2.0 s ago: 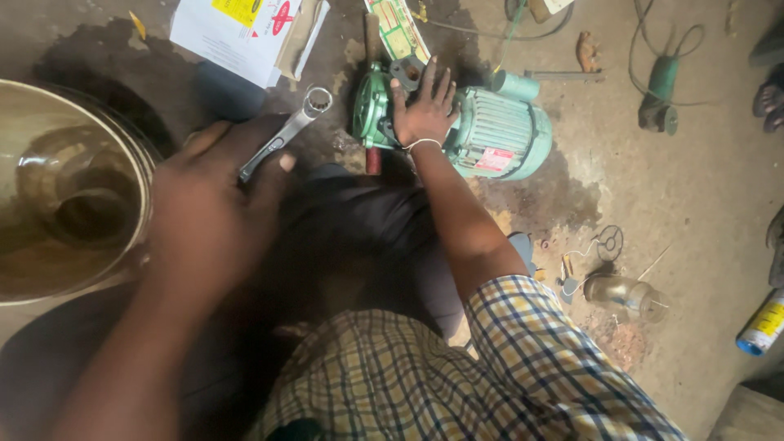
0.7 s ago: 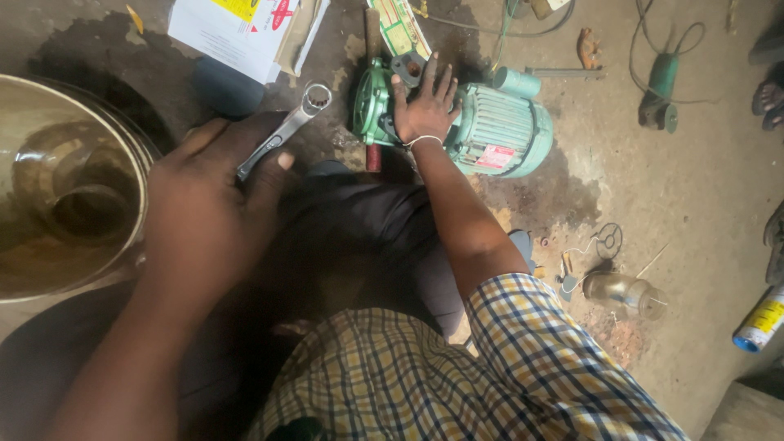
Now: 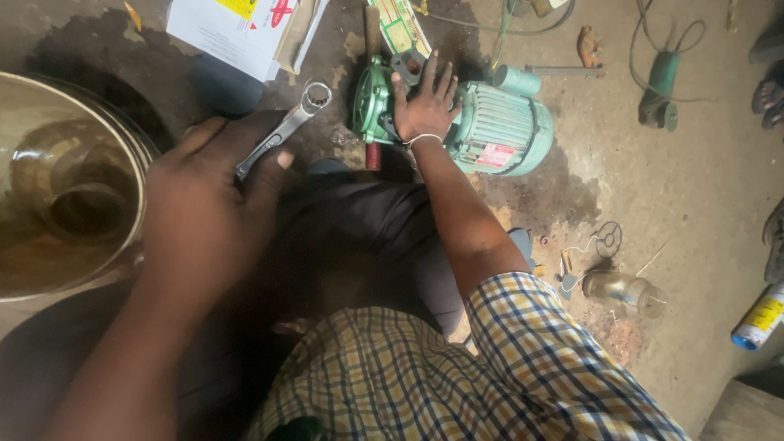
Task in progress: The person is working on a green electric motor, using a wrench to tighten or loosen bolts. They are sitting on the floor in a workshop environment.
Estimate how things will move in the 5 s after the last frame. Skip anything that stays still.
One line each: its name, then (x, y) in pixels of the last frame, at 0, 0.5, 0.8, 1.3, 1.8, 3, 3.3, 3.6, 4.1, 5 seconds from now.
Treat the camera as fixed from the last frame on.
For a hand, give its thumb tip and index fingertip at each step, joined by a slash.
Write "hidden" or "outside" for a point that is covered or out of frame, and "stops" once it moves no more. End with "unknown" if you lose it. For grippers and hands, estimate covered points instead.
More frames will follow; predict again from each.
silver ring wrench: (268, 142) (268, 141) (268, 140) (265, 143) (271, 152) (274, 153) (282, 150) (288, 141) (335, 94) (342, 90)
left hand: (284, 154)/(279, 119) (285, 152)/(277, 118) (284, 154)/(275, 118) (281, 155)/(273, 122) (287, 162)/(279, 129) (287, 166)/(281, 132) (293, 162)/(286, 125) (293, 165)/(285, 131) (342, 104)/(336, 98) (347, 107)/(346, 102)
right hand: (395, 77)/(438, 51) (394, 76)/(438, 49) (393, 73)/(438, 47) (392, 74)/(436, 48) (393, 78)/(441, 52) (389, 81)/(437, 50) (390, 80)/(434, 61) (391, 80)/(429, 60) (386, 78)/(425, 40) (387, 86)/(426, 50)

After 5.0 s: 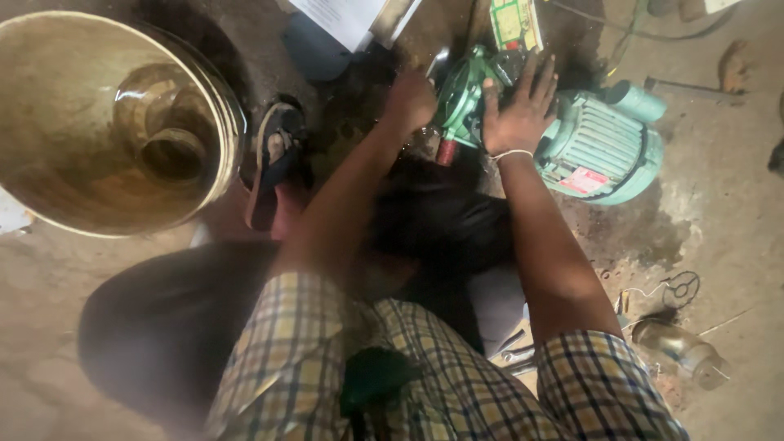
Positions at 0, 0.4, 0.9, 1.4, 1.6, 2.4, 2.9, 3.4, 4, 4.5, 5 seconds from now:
silver ring wrench: (431, 69) (454, 109) (447, 103) (434, 138) (432, 138) (424, 137) (424, 149) (419, 142) (417, 137) (417, 163) (433, 152)
left hand: (433, 88)/(432, 81) (466, 86)/(465, 84) (471, 72)/(469, 73) (462, 91)/(457, 93) (454, 99)/(454, 85) (430, 146)/(423, 141) (446, 140)/(442, 137) (423, 158)/(420, 154) (409, 134)/(406, 157) (447, 144)/(435, 117) (446, 153)/(441, 154)
right hand: (483, 75)/(539, 41) (481, 85)/(539, 51) (479, 89)/(534, 57) (480, 87)/(535, 54) (481, 87)/(537, 54) (499, 75)/(547, 42) (494, 74)/(546, 41) (493, 76)/(543, 44) (494, 75)/(543, 43) (487, 82)/(533, 53) (479, 77)/(526, 47)

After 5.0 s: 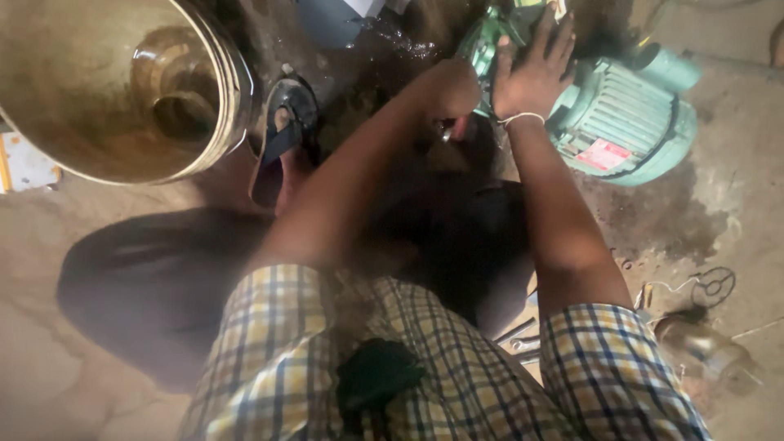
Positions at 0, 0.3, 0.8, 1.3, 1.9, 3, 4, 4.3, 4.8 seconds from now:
silver ring wrench: (448, 124) (447, 111) (439, 103) (428, 100) (440, 115) (445, 122) (459, 100) (460, 111) (472, 95)
left hand: (463, 125)/(457, 126) (460, 117)/(456, 126) (454, 101)/(448, 88) (430, 144)/(429, 137) (455, 152)/(446, 141) (434, 145)/(432, 140) (463, 82)/(464, 83) (472, 77)/(473, 82) (488, 74)/(485, 76)
right hand: (501, 40)/(554, 5) (497, 37)/(552, 1) (498, 42)/(550, 7) (501, 40)/(556, 5) (499, 39)/(553, 3) (516, 37)/outside (522, 51)/(578, 15) stops

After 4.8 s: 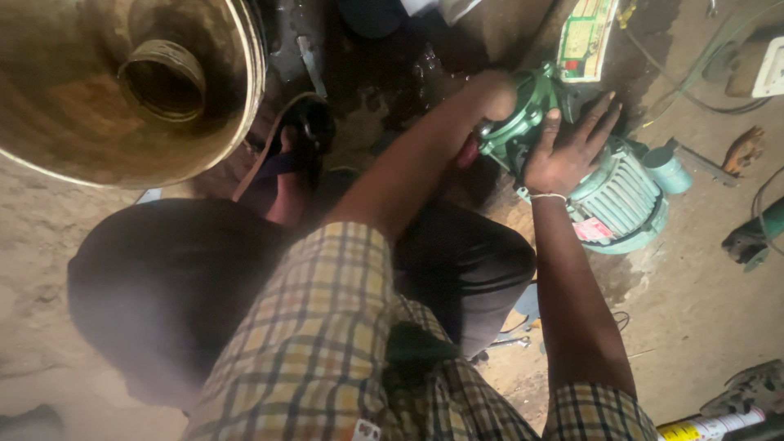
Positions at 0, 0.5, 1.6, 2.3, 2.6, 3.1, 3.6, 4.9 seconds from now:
silver ring wrench: (486, 125) (471, 114) (477, 121) (492, 139) (471, 147) (467, 104) (468, 132) hidden
left hand: (509, 112)/(505, 110) (470, 143)/(461, 128) (506, 104)/(503, 104) (505, 105)/(501, 105) (464, 135)/(462, 135) (456, 138)/(450, 135) (473, 166)/(456, 150) (480, 159)/(476, 123)
right hand: (553, 112)/(613, 92) (554, 114)/(613, 96) (550, 106)/(610, 88) (546, 104)/(608, 85) (550, 105)/(607, 87) (552, 107)/(607, 91) (552, 93)/(608, 81) (538, 89)/(596, 72)

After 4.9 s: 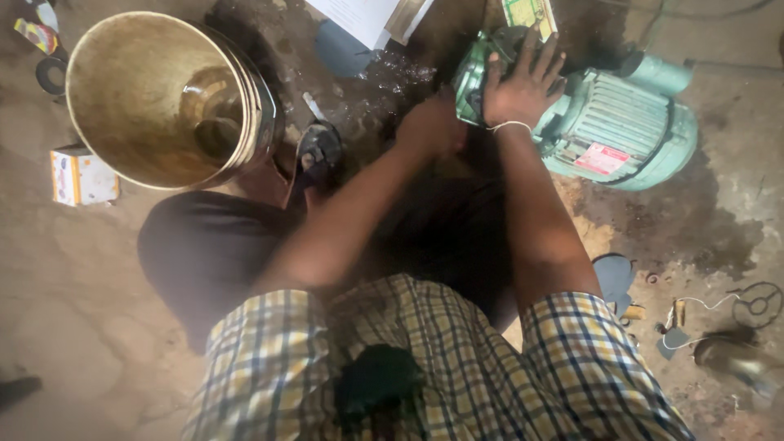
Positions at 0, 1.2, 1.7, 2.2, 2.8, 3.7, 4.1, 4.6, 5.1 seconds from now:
silver ring wrench: hidden hidden (436, 113) (437, 131) (438, 120) (433, 128) (431, 132) (436, 134) hidden
left hand: (460, 129)/(449, 103) (439, 155)/(433, 153) (469, 134)/(464, 123) (438, 157)/(434, 159) (450, 144)/(443, 143) (467, 134)/(459, 123) (442, 149)/(440, 151) (439, 158)/(436, 138) (438, 111)/(436, 88)
right hand: (492, 57)/(538, 24) (503, 55)/(549, 22) (504, 54)/(550, 22) (507, 61)/(553, 30) (507, 57)/(552, 27) (503, 57)/(551, 27) (505, 59)/(551, 27) (504, 63)/(553, 27) (492, 60)/(538, 26)

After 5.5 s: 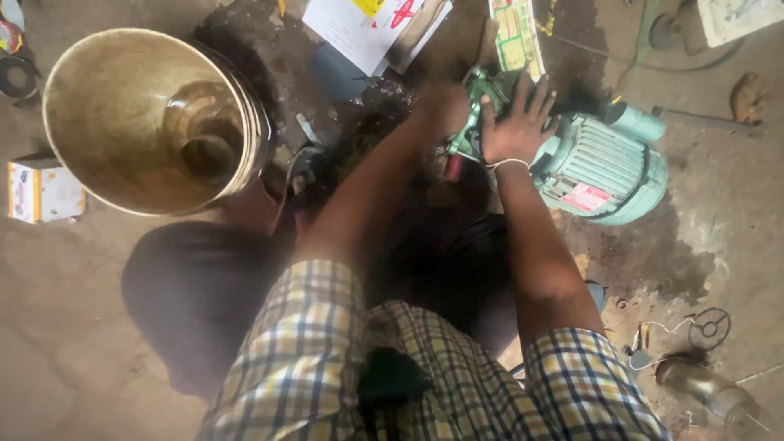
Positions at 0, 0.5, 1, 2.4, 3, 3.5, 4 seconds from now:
left hand: (474, 108)/(465, 110) (500, 65)/(490, 70) (467, 118)/(462, 116) (486, 92)/(480, 94) (488, 99)/(485, 94) (478, 91)/(477, 92) (462, 107)/(464, 112)

